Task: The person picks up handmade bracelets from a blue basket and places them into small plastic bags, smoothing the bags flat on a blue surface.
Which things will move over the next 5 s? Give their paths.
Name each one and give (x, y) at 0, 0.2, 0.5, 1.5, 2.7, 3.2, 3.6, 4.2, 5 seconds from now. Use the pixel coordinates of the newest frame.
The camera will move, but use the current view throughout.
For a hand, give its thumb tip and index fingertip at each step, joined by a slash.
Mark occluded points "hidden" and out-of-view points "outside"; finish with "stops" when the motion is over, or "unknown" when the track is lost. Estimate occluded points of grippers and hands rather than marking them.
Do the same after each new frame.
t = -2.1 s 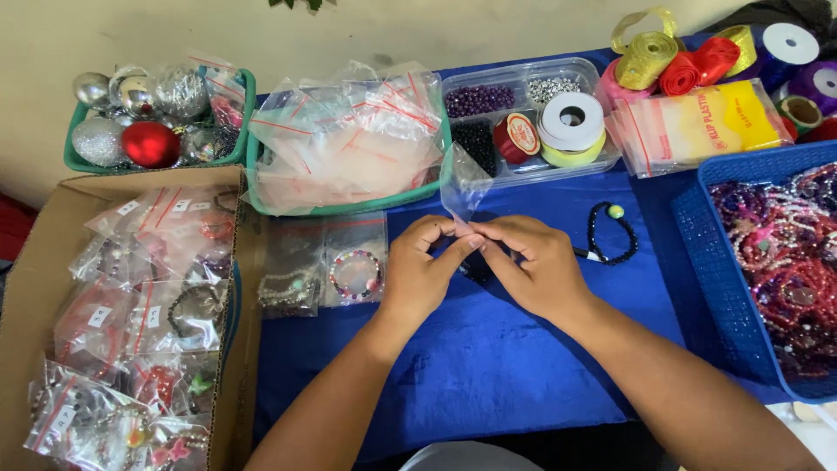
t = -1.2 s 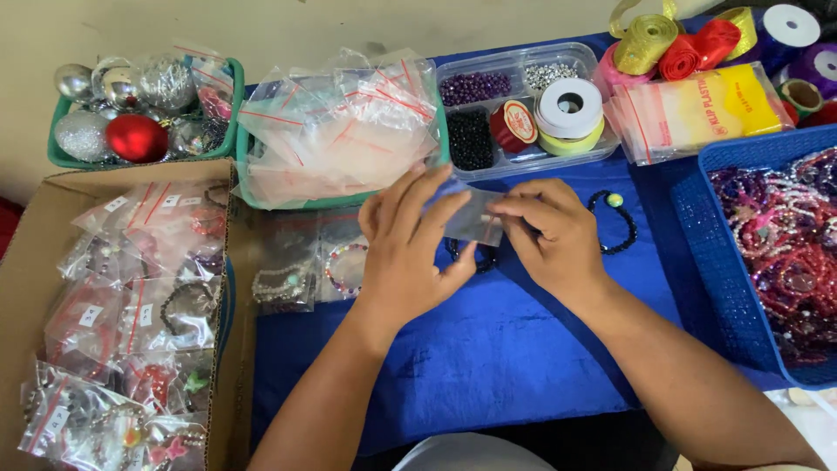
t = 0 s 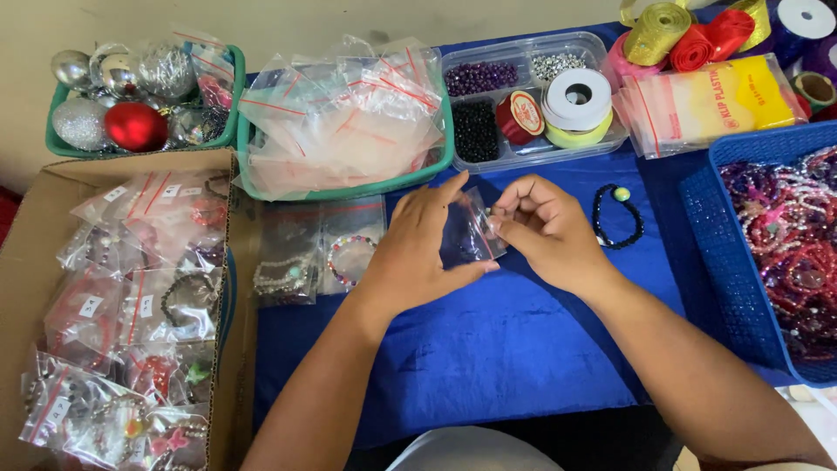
small clear zip bag: (471, 230) (470, 226) (466, 235) (446, 236) (474, 246) (473, 277) (466, 266) (492, 274) (492, 274)
black bead bracelet with pale blue charm: (476, 249) (476, 249) (476, 249) (492, 230) (478, 241) (475, 264) (468, 259) (488, 270) (487, 271)
left hand: (490, 272)/(465, 172) (490, 261)/(465, 176) (489, 267)/(474, 189) (464, 265)/(445, 207) (503, 286)/(471, 190) (475, 243)/(469, 210) (461, 223)/(461, 202) (459, 238)/(460, 225) (458, 256)/(459, 248)
right hand: (495, 223)/(501, 209) (498, 221)/(500, 208) (493, 234)/(482, 225) (493, 257)/(500, 213) (506, 223)/(491, 194) (498, 225)/(490, 212) (491, 244)/(485, 213) (497, 242)/(488, 223) (494, 259)/(473, 240)

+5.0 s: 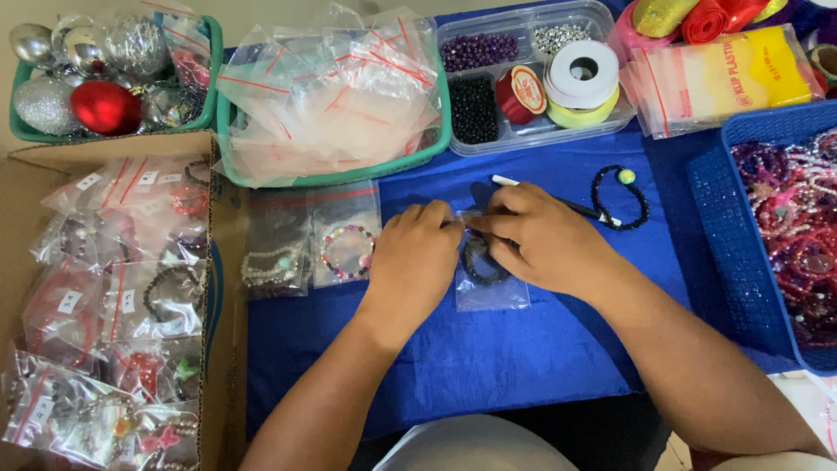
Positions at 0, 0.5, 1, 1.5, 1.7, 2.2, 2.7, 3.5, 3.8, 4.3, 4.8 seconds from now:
small clear zip bag: (490, 260) (489, 256) (491, 262) (493, 259) (493, 263) (478, 214) (461, 220) (343, 212) (349, 224) (346, 232) (346, 232)
black bead bracelet with pale blue charm: (487, 259) (488, 256) (489, 262) (489, 275) (487, 271) (472, 238) (452, 249) hidden hidden hidden (336, 255)
black bracelet with green bead: (620, 198) (620, 198) (620, 198) (620, 198) (620, 198) (620, 198) (620, 198) (620, 198) (583, 201) (526, 206) (473, 210)
left hand: (455, 241)/(456, 233) (456, 231)/(450, 231) (469, 252)/(456, 234) (466, 253)/(449, 223) (467, 241)/(450, 205) (475, 219)/(472, 215) (446, 210)/(431, 185) (390, 214)/(334, 174) (433, 275)/(348, 195) (440, 219)/(381, 188) (470, 208)/(469, 211)
right hand: (492, 245)/(471, 225) (505, 244)/(498, 228) (513, 229)/(515, 214) (487, 255)/(492, 181) (490, 257)/(485, 190) (492, 220)/(491, 167) (488, 210)/(491, 168) (496, 200)/(504, 163) (577, 159)/(585, 153) (593, 193)/(612, 192) (505, 220)/(511, 207)

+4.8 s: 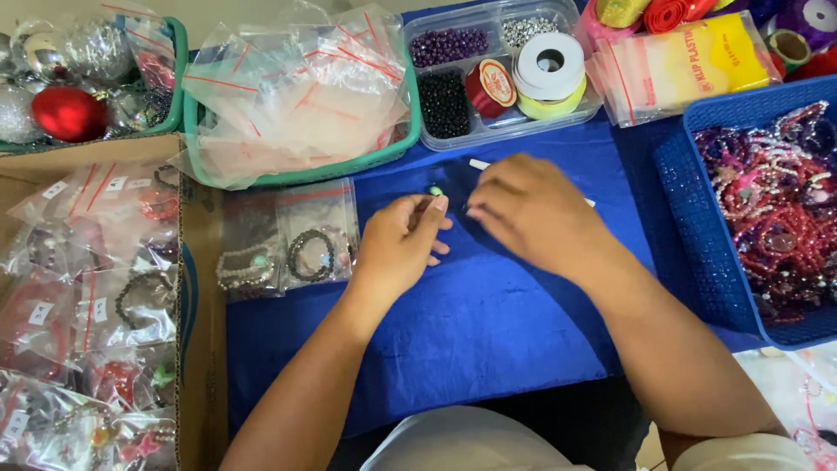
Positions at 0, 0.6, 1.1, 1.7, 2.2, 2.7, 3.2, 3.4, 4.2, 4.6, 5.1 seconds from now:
small clear zip bag: hidden hidden hidden hidden (328, 124) (361, 112) (483, 211) (476, 188) (479, 181) (455, 177) (468, 147)
left hand: (442, 203)/(443, 206) (446, 220)/(426, 201) (432, 216)/(412, 197) (448, 221)/(423, 199) (446, 225)/(424, 205) (445, 213)/(436, 201) (469, 217)/(459, 185) (459, 213)/(460, 199) (431, 203)/(437, 170) (440, 189)/(442, 180) (447, 194)/(452, 178)
right hand: (477, 213)/(481, 199) (460, 248)/(463, 231) (402, 191)/(378, 150) (346, 178)/(336, 164) (355, 145)/(352, 136) (388, 108)/(386, 106) (522, 158)/(521, 156) (520, 147)/(520, 155) (510, 146)/(514, 146) (457, 216)/(465, 192) (456, 204)/(459, 186)

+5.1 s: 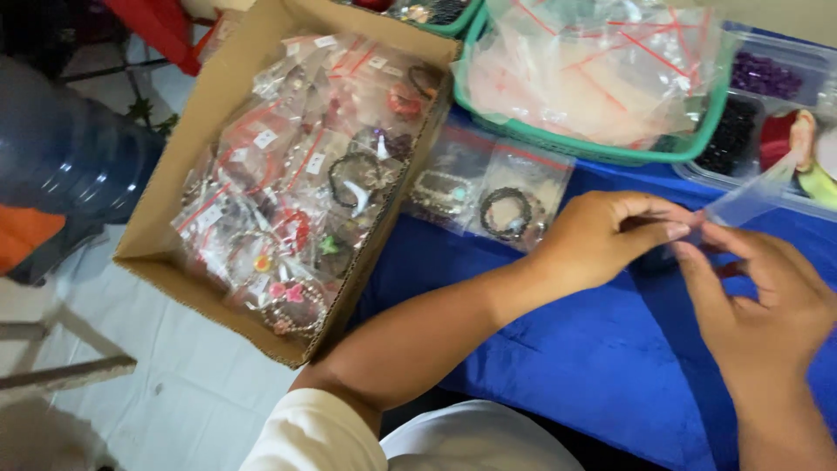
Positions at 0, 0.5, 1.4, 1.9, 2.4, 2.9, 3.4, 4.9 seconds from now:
black bracelet with green bead: hidden hidden hidden hidden hidden (697, 228) (693, 236) (689, 262)
small clear zip bag: (745, 199) (716, 185) (700, 212) (687, 249) (692, 256) (657, 227) (646, 238) (661, 277)
left hand: (680, 233)/(690, 218) (672, 234)/(675, 226) (681, 256)/(692, 190) (686, 291)/(764, 187) (698, 304)/(744, 202) (669, 261)/(685, 181) (658, 277)/(672, 201) (685, 317)/(694, 207)
right hand: (688, 249)/(707, 233) (676, 248)/(699, 218) (694, 253)/(713, 230) (711, 247)/(704, 229) (712, 251)/(723, 235) (683, 259)/(725, 211) (685, 263)/(713, 235) (711, 272)/(700, 240)

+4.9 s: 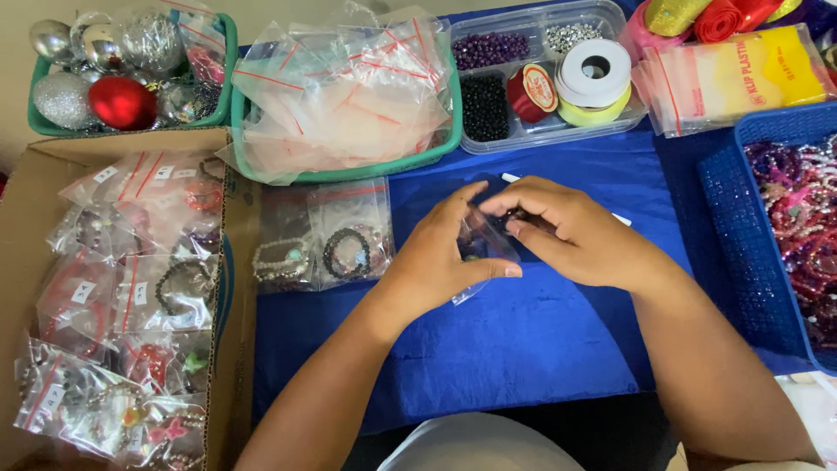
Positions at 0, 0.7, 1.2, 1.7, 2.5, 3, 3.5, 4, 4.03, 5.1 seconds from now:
black bracelet with green bead: (492, 232) (484, 249) (484, 249) (494, 231) (471, 247) (479, 262) (481, 271) stops
small clear zip bag: (481, 253) (481, 253) (485, 253) (495, 240) (473, 246) (478, 254) stops
left hand: (514, 276)/(480, 182) (479, 219)/(482, 202) (477, 217)/(481, 197) (466, 214)/(469, 188) (447, 212)/(442, 191) (453, 226)/(465, 218) (458, 259)/(455, 215) (453, 241)/(454, 216) (454, 239)/(454, 215) (460, 243)/(452, 208)
right hand: (510, 231)/(489, 210) (511, 210)/(498, 201) (504, 214)/(491, 197) (505, 219)/(503, 214) (506, 221)/(508, 207) (493, 230)/(486, 218) (477, 257)/(467, 213) (488, 247)/(468, 217) (488, 247)/(469, 216) (490, 247)/(466, 210)

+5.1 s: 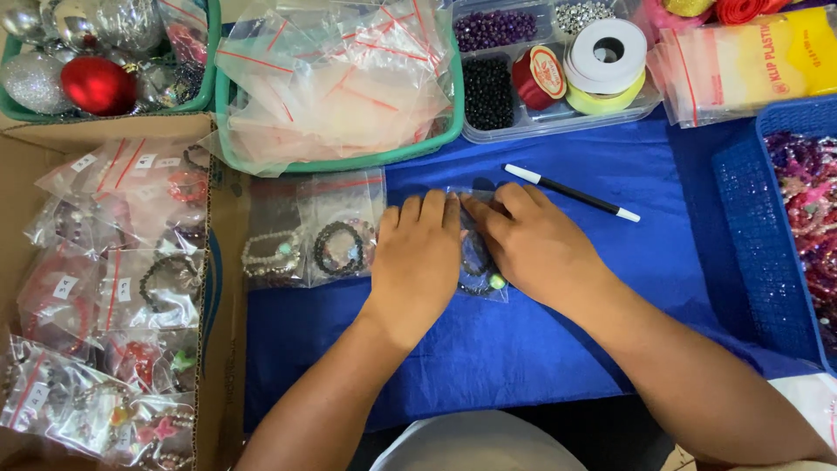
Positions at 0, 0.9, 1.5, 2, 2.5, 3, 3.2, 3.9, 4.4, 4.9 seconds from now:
black bracelet with green bead: (479, 266) (485, 261) (480, 245) (447, 237) (416, 230) stops
small clear zip bag: (479, 249) (478, 244) (456, 213) (423, 206) stops
pink and purple bead bracelet: hidden hidden hidden hidden hidden hidden hidden outside (528, 209) (510, 217)
left hand: (458, 234)/(450, 197) (451, 229)/(445, 197) (485, 244)/(453, 200) (481, 231)/(468, 187) (515, 267)/(517, 224) (532, 265)/(535, 225) (537, 266)/(538, 226) (535, 265)/(536, 225) (520, 237)/(513, 195) (507, 228)/(496, 181)
right hand: (489, 239)/(465, 200) (548, 234)/(513, 202) (517, 222)/(509, 164) (512, 221)/(512, 169) (566, 189)/(565, 162) outside (813, 263)/(803, 229) outside (542, 198)/(549, 186) (520, 213)/(524, 203)

